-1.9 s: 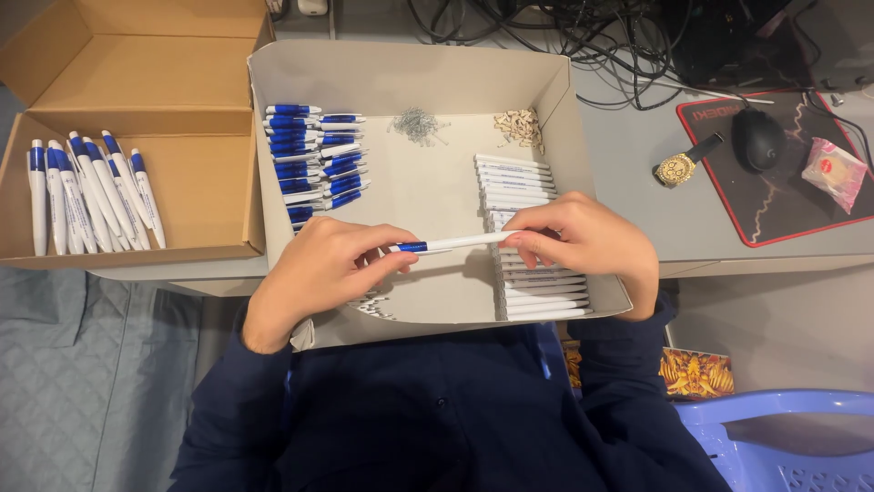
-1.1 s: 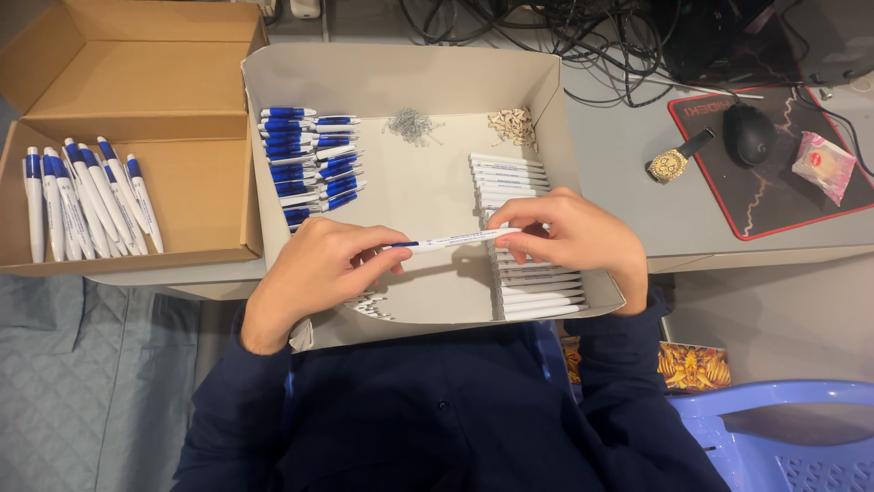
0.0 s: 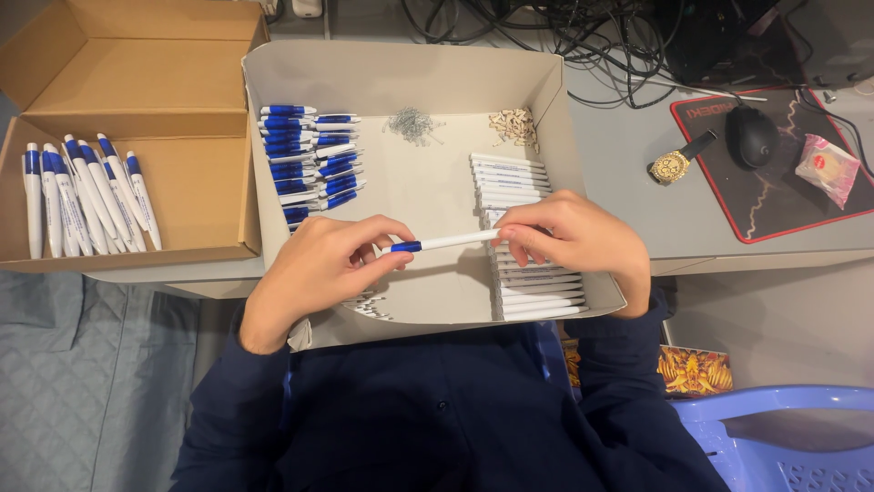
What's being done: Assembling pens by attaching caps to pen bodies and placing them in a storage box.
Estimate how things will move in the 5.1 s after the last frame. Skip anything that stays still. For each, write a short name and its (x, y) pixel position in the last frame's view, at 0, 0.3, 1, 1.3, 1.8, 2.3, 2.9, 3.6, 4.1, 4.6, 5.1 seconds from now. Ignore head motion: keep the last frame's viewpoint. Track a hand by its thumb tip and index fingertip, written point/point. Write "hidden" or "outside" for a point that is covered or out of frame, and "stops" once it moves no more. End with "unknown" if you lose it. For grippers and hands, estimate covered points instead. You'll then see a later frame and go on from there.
left hand: (398, 256)/(405, 243) (398, 256)/(407, 246) (398, 251)/(410, 251) (397, 249)/(409, 254) (403, 270)/(413, 229) (399, 260)/(408, 239) (400, 254)/(411, 243) (396, 250)/(412, 248) (397, 242)/(400, 266) (406, 257)/(413, 237) (401, 257)/(404, 238)
right hand: (509, 226)/(504, 251) (508, 231)/(496, 247) (505, 236)/(489, 239) (505, 241)/(490, 236) (507, 229)/(494, 238) (506, 228)/(500, 246) (506, 235)/(499, 241) (504, 244)/(494, 234) (504, 246)/(493, 235) (507, 237)/(495, 234) (511, 222)/(502, 245)

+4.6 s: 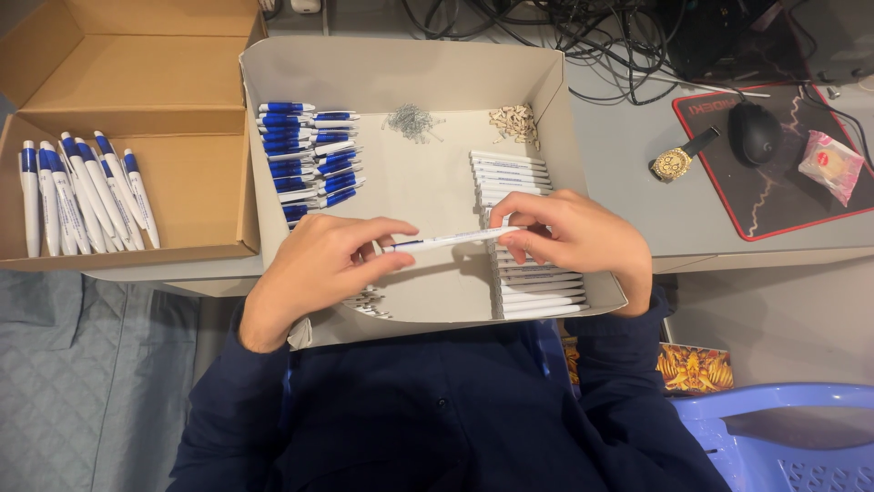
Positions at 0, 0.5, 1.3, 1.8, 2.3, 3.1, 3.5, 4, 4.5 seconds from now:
white pen barrel: (467, 236) (466, 235) (468, 236) (470, 237) (472, 239) (467, 228) (471, 225) (472, 214) (472, 214)
blue and white pen cap: (404, 246) (404, 243) (407, 244) (415, 246) (412, 249) (405, 234) (411, 228) (399, 204) (371, 194)
left hand: (405, 257)/(412, 236) (400, 256)/(403, 238) (400, 251)/(405, 243) (397, 245)/(406, 250) (396, 240)/(399, 260) (403, 244)/(413, 227) (396, 232)/(405, 244) (382, 218)/(401, 211) (357, 203)/(368, 186)

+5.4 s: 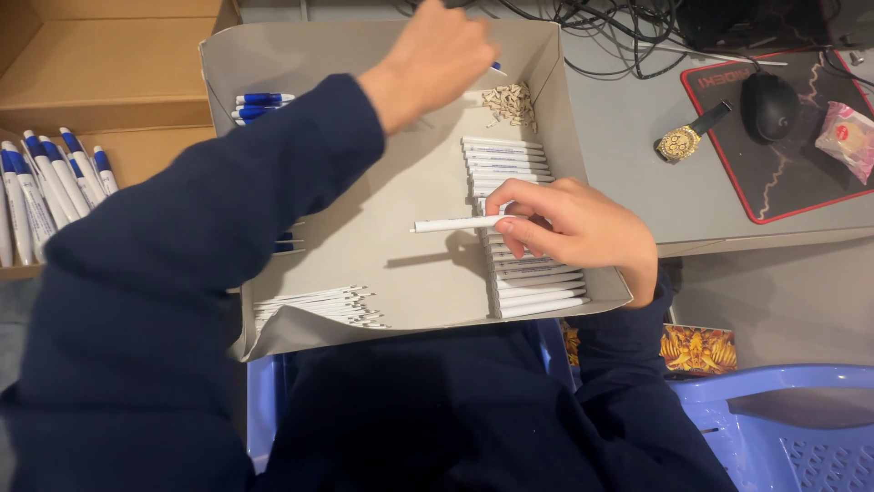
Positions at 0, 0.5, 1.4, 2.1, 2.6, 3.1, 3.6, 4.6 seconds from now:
white pen barrel: (460, 223) (458, 225) (459, 228) (459, 229) (459, 226) (476, 224) (505, 225) (490, 209)
blue and white pen cap: (494, 67) (417, 78) (275, 99) (273, 100) (254, 103) stops
left hand: (461, 56)/(466, 73) (473, 65)/(485, 78) (234, 85)/(241, 98) (218, 91)/(231, 107) (361, 209)/(374, 185) (383, 228)/(404, 238) (392, 227)/(450, 213) (315, 224)/(358, 208)
right hand: (502, 224)/(496, 223) (502, 223)/(496, 224) (500, 228)/(494, 227) (499, 229)/(495, 231) (502, 226)/(495, 225) (497, 233)/(497, 227) (502, 237)/(488, 230) (513, 219)/(476, 211)

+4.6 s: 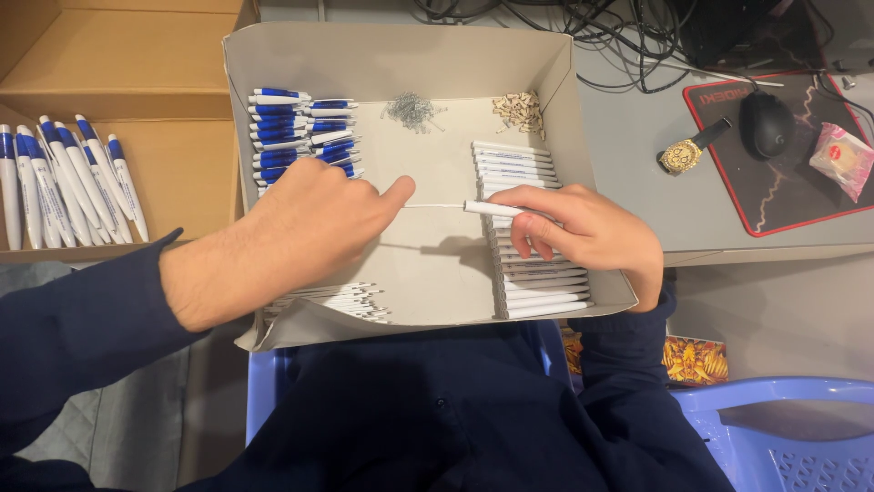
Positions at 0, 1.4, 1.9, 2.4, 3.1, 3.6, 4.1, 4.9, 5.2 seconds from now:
white pen barrel: (503, 209) (503, 220) (503, 227) (499, 238) (500, 238) (500, 235) (503, 224) (508, 216) (513, 252)
left hand: (330, 217)/(373, 203) (285, 273)/(295, 268) (426, 252)/(432, 233) (446, 260)/(455, 252) (415, 211)/(418, 217) (383, 101)/(385, 114) (399, 99)/(374, 104) (99, 114)/(88, 111) (127, 166)/(92, 164)
right hand: (525, 219)/(488, 210) (519, 223)/(481, 216) (514, 230)/(487, 222) (511, 239)/(481, 234) (509, 240)/(482, 235) (509, 239)/(487, 236) (515, 228)/(495, 228) (513, 225)/(505, 215) (522, 252)/(527, 250)

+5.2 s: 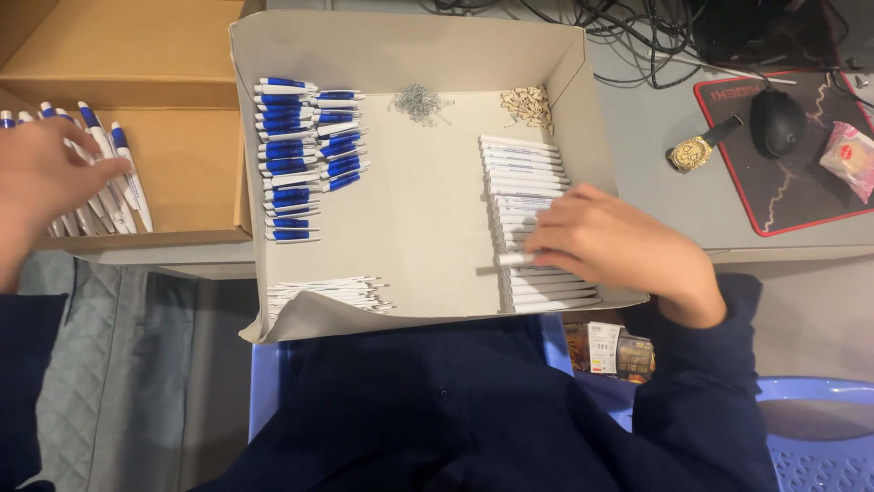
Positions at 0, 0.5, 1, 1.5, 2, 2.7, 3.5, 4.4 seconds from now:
white pen barrel: (523, 258) (537, 291) (535, 297) (532, 300) hidden hidden hidden hidden
white pen with blue cap: (134, 179) (134, 179) (134, 179) (138, 178) (156, 178) (215, 168) (367, 170) (456, 236)
left hand: (129, 161)/(94, 160) (142, 168)/(106, 173) (121, 158)/(112, 149) (150, 155)/(117, 148) (165, 152)/(139, 130) (223, 148)/(230, 145) (353, 187)/(336, 158) (387, 253)/(403, 236)
right hand: (532, 259)/(537, 256) (548, 291)/(572, 287) (549, 303)/(561, 295) (546, 303)/(564, 293) (532, 284)/(525, 274) (527, 283)/(523, 271) (526, 239)/(501, 218) (526, 220)/(527, 249)

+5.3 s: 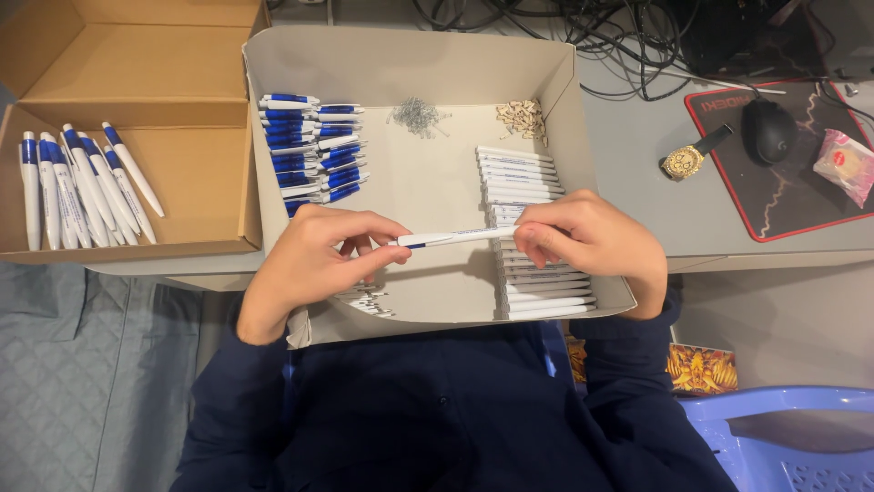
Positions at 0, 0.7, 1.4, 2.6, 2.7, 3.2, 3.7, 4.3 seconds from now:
left hand: (401, 251)/(410, 245) (395, 244)/(408, 248) (394, 245)/(399, 264) (396, 233)/(394, 263) (407, 250)/(412, 232) (402, 250)/(411, 217) (405, 254)/(412, 226) (404, 252)/(416, 233)
right hand: (522, 223)/(523, 254) (521, 224)/(524, 253) (522, 225)/(512, 246) (521, 232)/(504, 233) (524, 230)/(506, 233) (522, 224)/(507, 237) (521, 220)/(535, 259) (522, 225)/(527, 256)

